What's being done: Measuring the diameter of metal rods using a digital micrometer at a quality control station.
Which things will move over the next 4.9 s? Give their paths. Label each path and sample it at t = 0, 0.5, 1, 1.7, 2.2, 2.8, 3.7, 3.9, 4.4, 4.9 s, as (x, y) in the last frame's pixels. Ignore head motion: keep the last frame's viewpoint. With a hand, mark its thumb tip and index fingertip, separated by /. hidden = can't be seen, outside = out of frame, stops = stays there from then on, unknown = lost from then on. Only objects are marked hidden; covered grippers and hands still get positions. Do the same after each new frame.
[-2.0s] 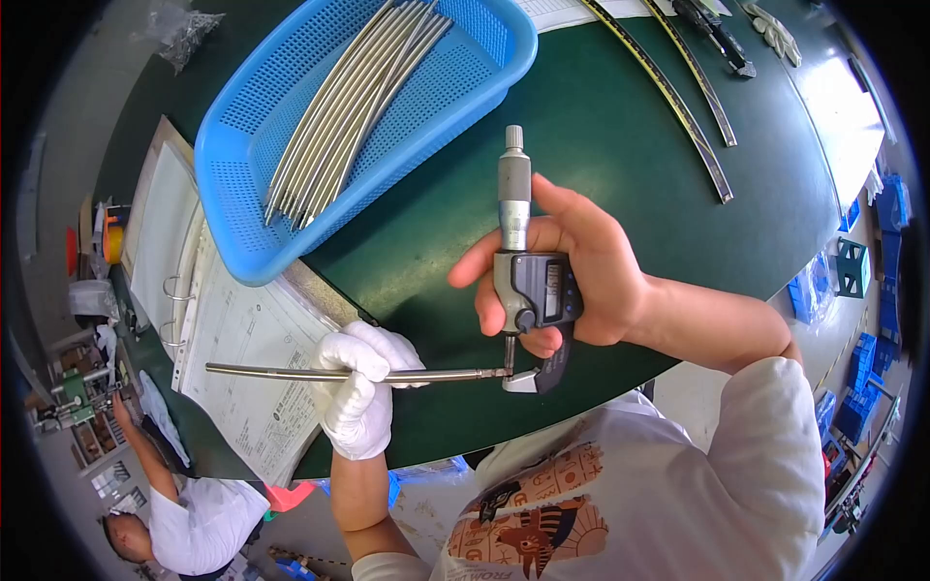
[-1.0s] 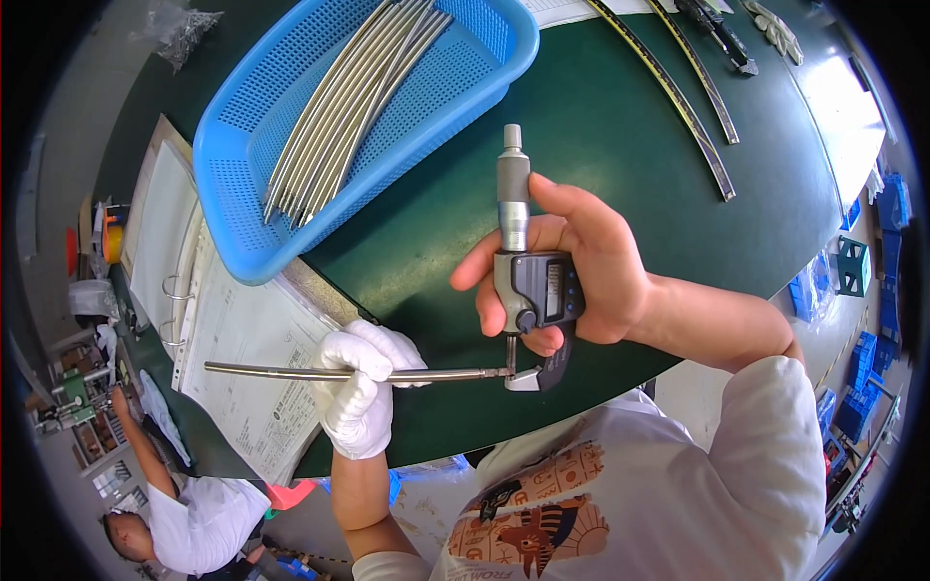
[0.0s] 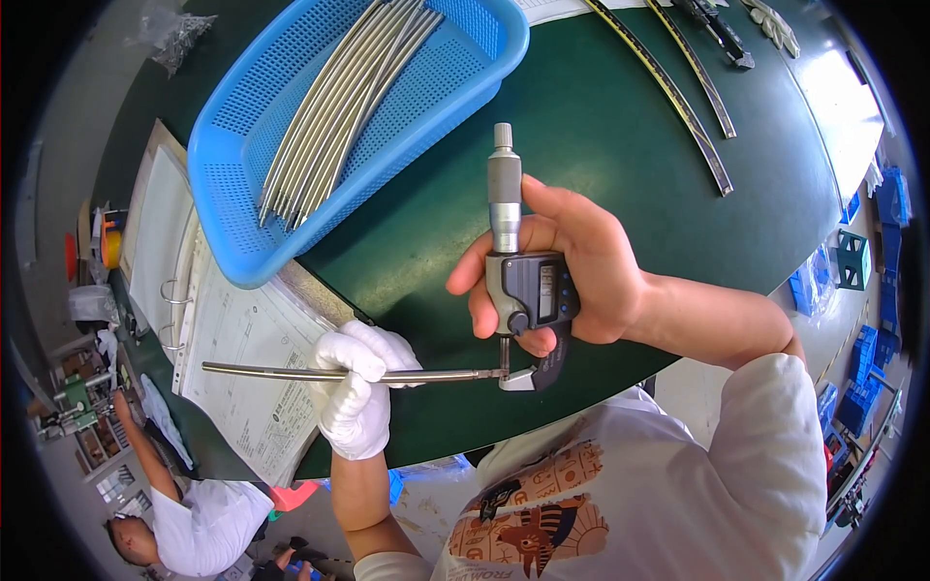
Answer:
digital micrometer: (516, 277) (515, 277) (513, 277) (512, 279) (513, 280) (512, 280) (511, 282) (516, 280) (544, 271) (540, 268)
steel rod: (355, 376) (354, 377) (355, 376) (356, 375) (358, 377) (361, 377) (367, 376) (369, 372) (348, 354) (347, 341)

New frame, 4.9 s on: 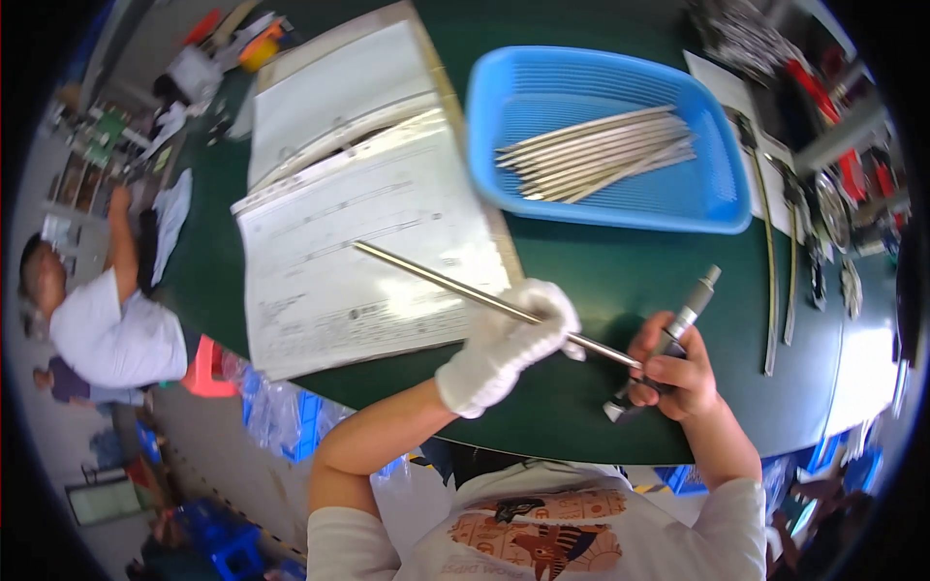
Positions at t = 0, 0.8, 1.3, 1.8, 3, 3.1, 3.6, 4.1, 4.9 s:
digital micrometer: (667, 346) (657, 352) (656, 353) (655, 352) (648, 349) stops
steel rod: (498, 305) (485, 322) (476, 324) (475, 322) (496, 343) (497, 342) (500, 343) stops
left hand: (569, 328)/(570, 331) (606, 371)/(613, 370) (594, 363)/(601, 362) unknown
right hand: (649, 370)/(650, 342) (640, 379)/(640, 349) (636, 382)/(639, 349) (630, 378)/(634, 350) (677, 301)/(624, 335) (676, 300)/(623, 335) (679, 297)/(622, 341) stops

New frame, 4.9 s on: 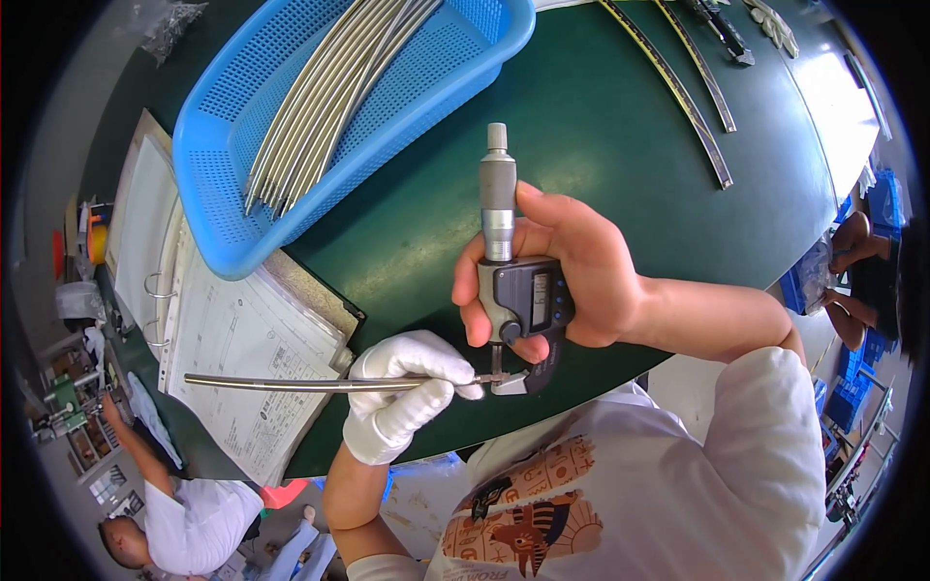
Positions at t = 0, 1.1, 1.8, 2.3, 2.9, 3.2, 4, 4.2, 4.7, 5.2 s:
digital micrometer: (510, 282) (508, 277) (507, 277) (500, 282) (499, 287) (493, 290) (496, 291) (495, 291) (513, 263) (522, 260)
steel rod: (346, 385) (355, 385) (353, 384) (342, 386) (309, 73) (351, 60) hidden hidden hidden hidden
steel rod: hidden hidden hidden hidden hidden hidden (311, 77) (298, 68) (247, 386) (326, 366)
left hand: (447, 386)/(459, 374) (454, 386)/(465, 371) (457, 385)/(465, 370) (450, 385)/(459, 375) (275, 152)/(264, 190) (337, 115)/(313, 152) (265, 149)/(259, 151) (251, 141)/(243, 148) (318, 349)/(334, 341) (410, 371)/(418, 358)
right hand: (519, 182)/(466, 297) (519, 172)/(459, 298) (518, 174)/(457, 297) (508, 184)/(452, 299) (502, 192)/(447, 298) (496, 201)/(445, 300) (490, 207)/(454, 301) (492, 205)/(453, 303) (527, 172)/(462, 263) (537, 171)/(473, 261)

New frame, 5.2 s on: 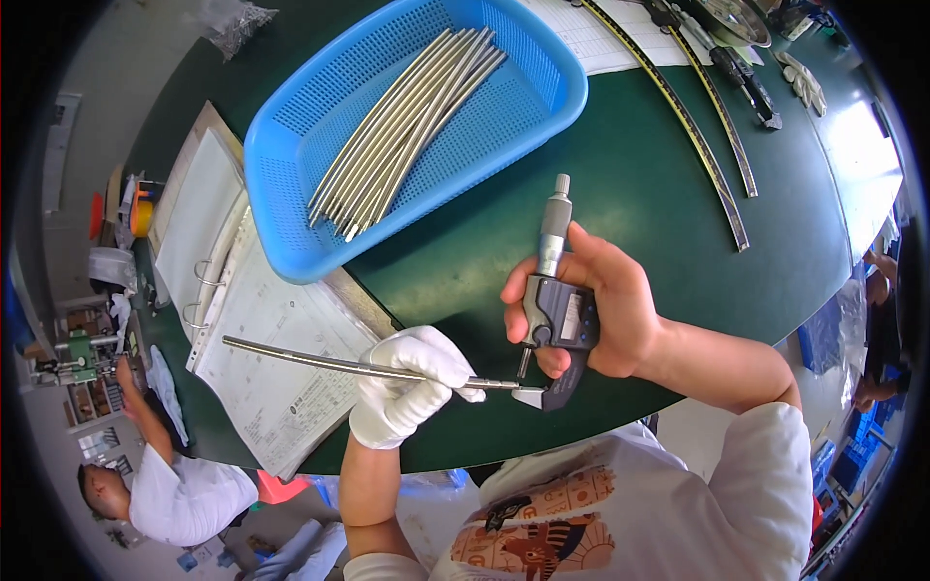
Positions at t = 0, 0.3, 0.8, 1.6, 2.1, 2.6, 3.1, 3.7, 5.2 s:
digital micrometer: (554, 301) (556, 299) (555, 303) (552, 303) (552, 305) (547, 314) (538, 325) (549, 305) (554, 306)
steel rod: (371, 370) (372, 360) (373, 361) (375, 360) (382, 358) (379, 362) (380, 363) (392, 381) (372, 384)
left hand: (446, 385)/(453, 375) (445, 376)/(453, 366) (461, 375)/(454, 366) (463, 376)/(459, 370) (416, 358)/(449, 369) (405, 372)/(424, 376) (416, 371)/(437, 367) (432, 395)/(442, 387) (433, 399)/(445, 395)
right hand: (575, 225)/(512, 297) (582, 221)/(514, 296) (575, 224)/(513, 298) (575, 219)/(509, 307) (568, 221)/(505, 312) (555, 239)/(505, 323) (510, 386)/(505, 354) (526, 354)/(515, 316) (522, 342)/(518, 330)

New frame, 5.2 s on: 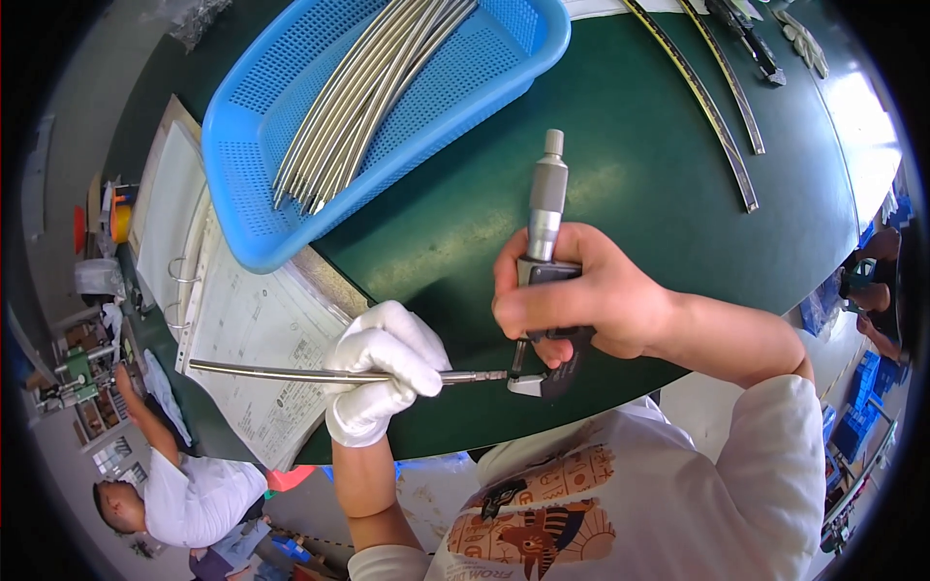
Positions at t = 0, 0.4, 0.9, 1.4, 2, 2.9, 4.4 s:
steel rod: (349, 376) (357, 374) (362, 372) (362, 371) (365, 371) (372, 371) (382, 373)
left hand: (416, 389)/(430, 382) (424, 392)/(438, 383) (426, 390)/(442, 382) (425, 392)/(441, 383) (424, 392)/(440, 385) (432, 393)/(449, 382) (448, 392)/(461, 381)
right hand: (511, 321)/(506, 305) (565, 183)/(499, 293) (554, 190)/(497, 294) (555, 188)/(496, 294) (557, 180)/(491, 298) (558, 180)/(491, 301) (553, 199)/(495, 297)

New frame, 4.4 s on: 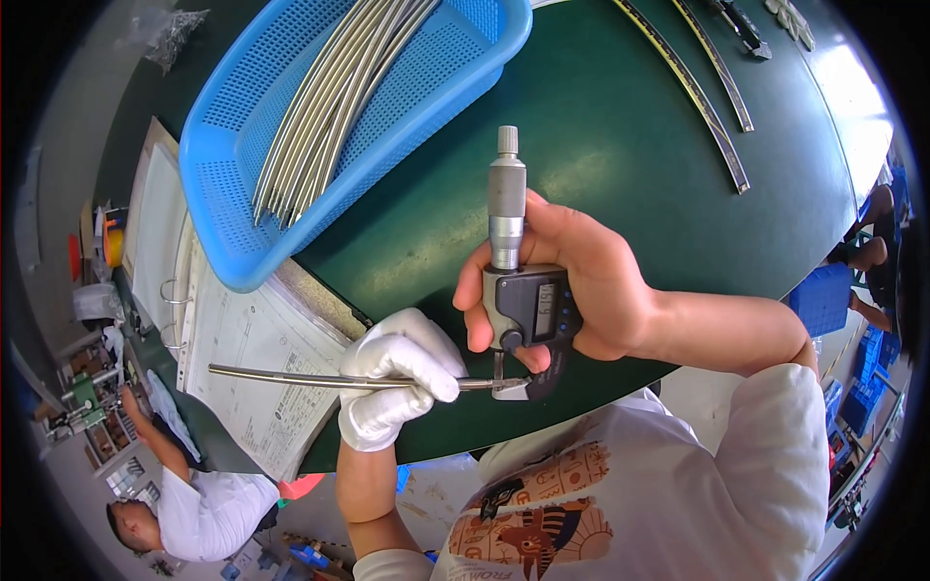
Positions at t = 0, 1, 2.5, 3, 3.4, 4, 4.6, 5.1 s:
steel rod: hidden hidden hidden (245, 75) (289, 364) (335, 358) stops
left hand: (432, 400)/(447, 387) (387, 383)/(428, 391) (286, 137)/(291, 137) (238, 157)/(246, 171) (326, 356)/(346, 349) (366, 354)/(381, 358) (373, 362)/(392, 359) (376, 361)/(392, 362)
right hand: (527, 196)/(472, 302) (523, 191)/(465, 301) (514, 195)/(459, 292) (524, 189)/(467, 291) (535, 180)/(471, 275) (543, 182)/(474, 276) (543, 179)/(473, 287) (539, 179)/(476, 288)

